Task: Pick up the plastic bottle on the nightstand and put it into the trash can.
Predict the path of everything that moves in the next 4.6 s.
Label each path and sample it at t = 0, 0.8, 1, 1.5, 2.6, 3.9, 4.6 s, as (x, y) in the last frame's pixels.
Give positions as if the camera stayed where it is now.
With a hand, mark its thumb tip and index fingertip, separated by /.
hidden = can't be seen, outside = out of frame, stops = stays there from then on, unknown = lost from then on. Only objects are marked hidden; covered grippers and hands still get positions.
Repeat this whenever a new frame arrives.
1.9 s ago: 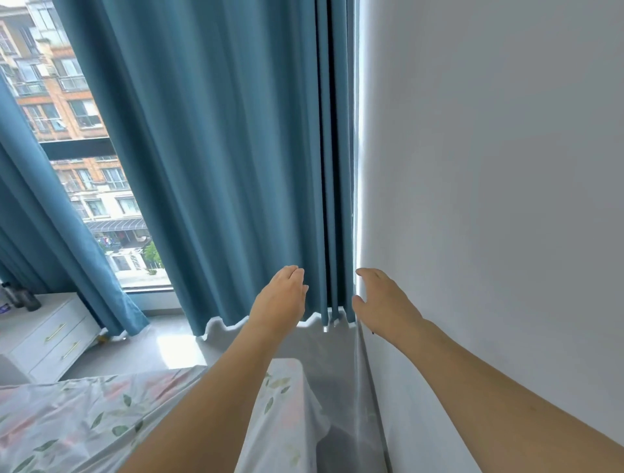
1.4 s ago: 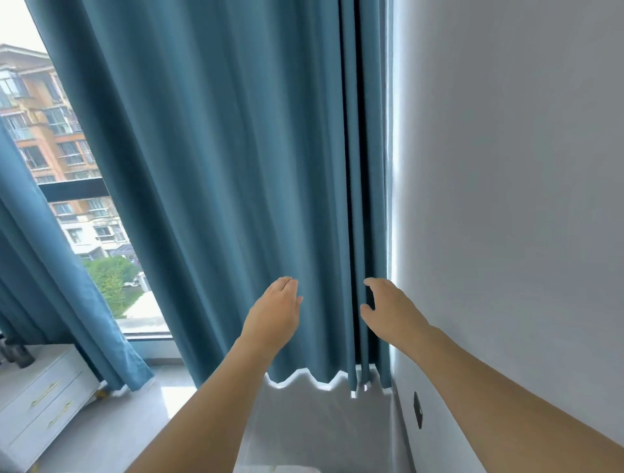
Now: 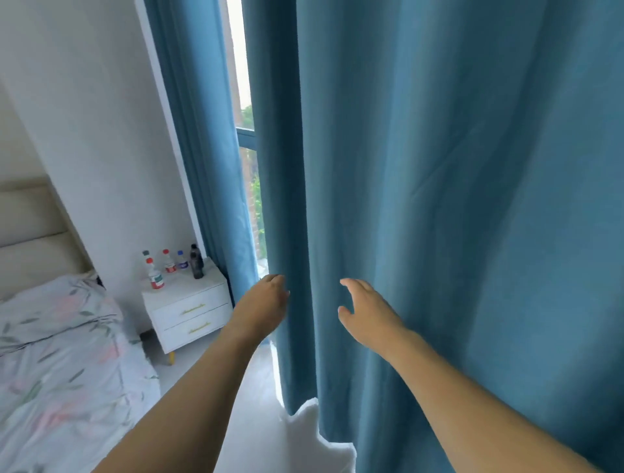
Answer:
clear bottle with green cap and green label: (148, 259) (148, 259) (148, 259) (148, 259) (149, 261) (17, 294) outside
clear bottle with red cap and red picture label: (154, 275) (154, 275) (154, 275) (154, 275) (155, 272) (27, 287) outside
left hand: (284, 289)/(280, 287) (123, 233)/(121, 233) (133, 224)/(129, 222) (110, 211)/(106, 210) (145, 253)/(146, 252) (4, 276)/outside outside
right hand: (342, 301)/(343, 275) (173, 225)/(171, 215) (175, 218)/(172, 210) (156, 210)/(155, 207) (146, 259)/(149, 258) (13, 264)/(6, 265) (66, 466)/outside

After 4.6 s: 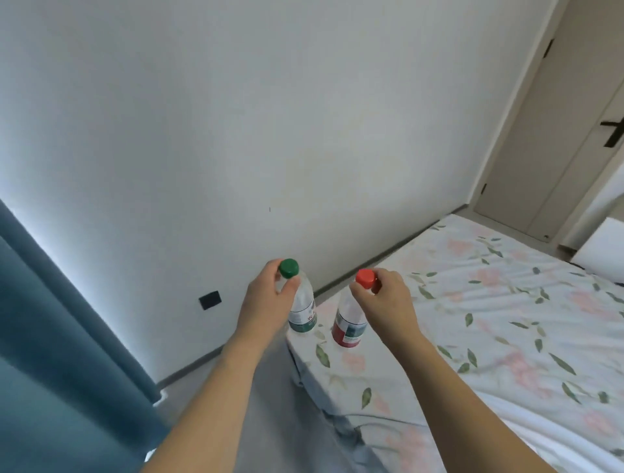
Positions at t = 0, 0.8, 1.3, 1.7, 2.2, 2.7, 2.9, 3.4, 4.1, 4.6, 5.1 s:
clear bottle with green cap and green label: (298, 299) (256, 177) (299, 138) (359, 128) (426, 113) (486, 102) (500, 100) (516, 99) (542, 95) (558, 92) (573, 93)
clear bottle with red cap and red picture label: (353, 311) (298, 184) (328, 156) (384, 150) (446, 139) (500, 125) (514, 123) (531, 122) (555, 120) (567, 121) (580, 124)
left hand: (296, 276)/(295, 264) (256, 164)/(255, 159) (309, 131)/(312, 128) (371, 124)/(373, 122) (437, 113)/(439, 111) (499, 106)/(502, 104) (513, 103)/(516, 101) (528, 104)/(530, 101) (557, 102)/(560, 100) (571, 101)/(574, 99) (583, 105)/(585, 103)
right hand: (355, 281)/(360, 282) (299, 154)/(303, 154) (335, 129)/(339, 130) (394, 126)/(398, 126) (457, 116)/(461, 117) (513, 107)/(516, 107) (527, 104)/(531, 105) (546, 105)/(548, 105) (571, 103)/(576, 104) (584, 105)/(589, 106) (594, 112)/(598, 111)

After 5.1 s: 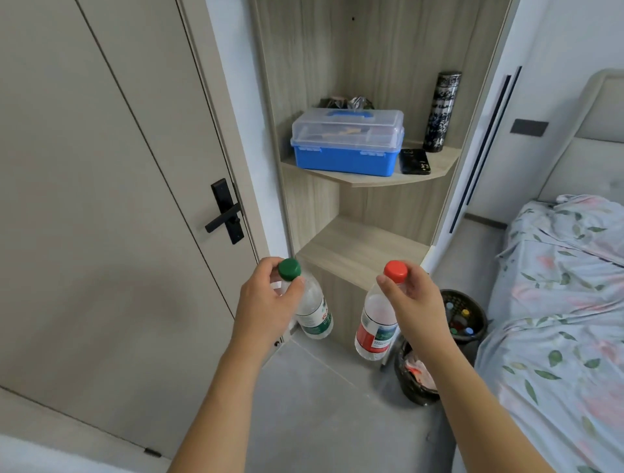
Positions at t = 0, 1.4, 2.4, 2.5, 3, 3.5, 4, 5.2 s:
clear bottle with green cap and green label: (308, 302) (488, 199) (460, 310) (459, 313) (451, 323) (449, 317) stops
clear bottle with red cap and red picture label: (380, 315) (523, 207) (473, 312) (473, 313) (472, 315) (464, 309) (469, 310) (445, 321)
left hand: (300, 277)/(293, 267) (487, 193)/(488, 188) (461, 309)/(462, 306) (458, 312)/(460, 310) (444, 320)/(449, 318) (436, 311)/(442, 311) (438, 322)/(437, 318) (434, 318)/(434, 316)
right hand: (380, 275)/(385, 267) (534, 211)/(541, 208) (476, 314)/(481, 311) (475, 315)/(480, 312) (475, 316)/(480, 313) (464, 307)/(470, 305) (469, 311)/(475, 309) (446, 320)/(449, 316)

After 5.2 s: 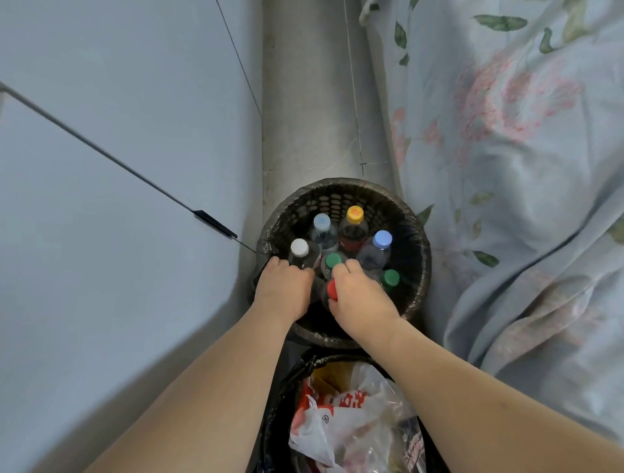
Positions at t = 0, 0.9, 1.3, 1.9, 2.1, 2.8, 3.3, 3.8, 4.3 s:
clear bottle with red cap and red picture label: (331, 292) (414, 373) (414, 373) hidden hidden hidden hidden hidden hidden

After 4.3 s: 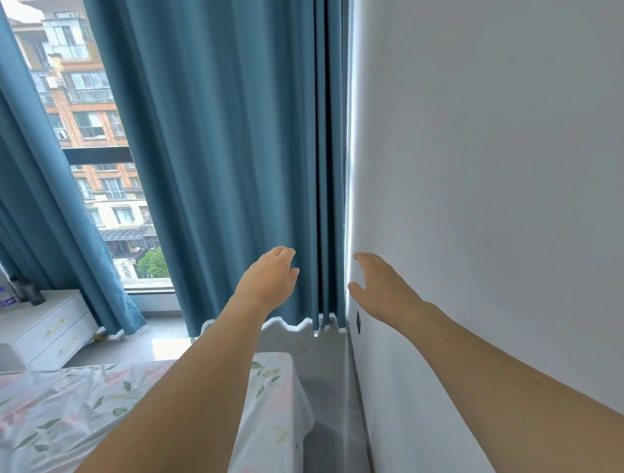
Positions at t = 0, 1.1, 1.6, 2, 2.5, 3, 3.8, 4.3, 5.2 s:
left hand: (293, 264)/(290, 251) (287, 228)/(284, 220) (290, 217)/(288, 211) (286, 191)/(285, 187) (284, 180)/(282, 175) (260, 180)/(256, 177) (150, 198)/(143, 198) (93, 201)/(83, 201) outside
right hand: (354, 280)/(356, 251) (332, 236)/(334, 219) (327, 223)/(329, 208) (317, 196)/(319, 184) (309, 183)/(310, 174) (278, 180)/(276, 174) (174, 188)/(165, 184) (122, 193)/(115, 192) (28, 200)/(18, 197)

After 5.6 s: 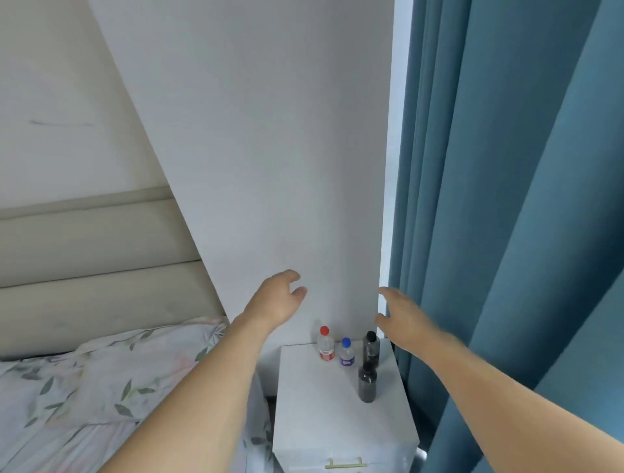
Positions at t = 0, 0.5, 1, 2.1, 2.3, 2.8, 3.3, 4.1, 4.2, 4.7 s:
dark gray bottle with black cap: (367, 382) (367, 382) (372, 384) (224, 374) (146, 413) outside hidden hidden hidden hidden
black-capped bottle with black printed label: (371, 349) (371, 349) (369, 347) (277, 354) (206, 387) outside hidden hidden hidden hidden
left hand: (304, 287)/(299, 276) (351, 309)/(351, 304) (371, 369)/(369, 361) (221, 348)/(216, 353) (128, 387)/(123, 397) outside unknown
right hand: (380, 312)/(379, 287) (374, 305)/(372, 295) (368, 341)/(366, 332) (262, 335)/(273, 330) (187, 375)/(196, 366) outside unknown

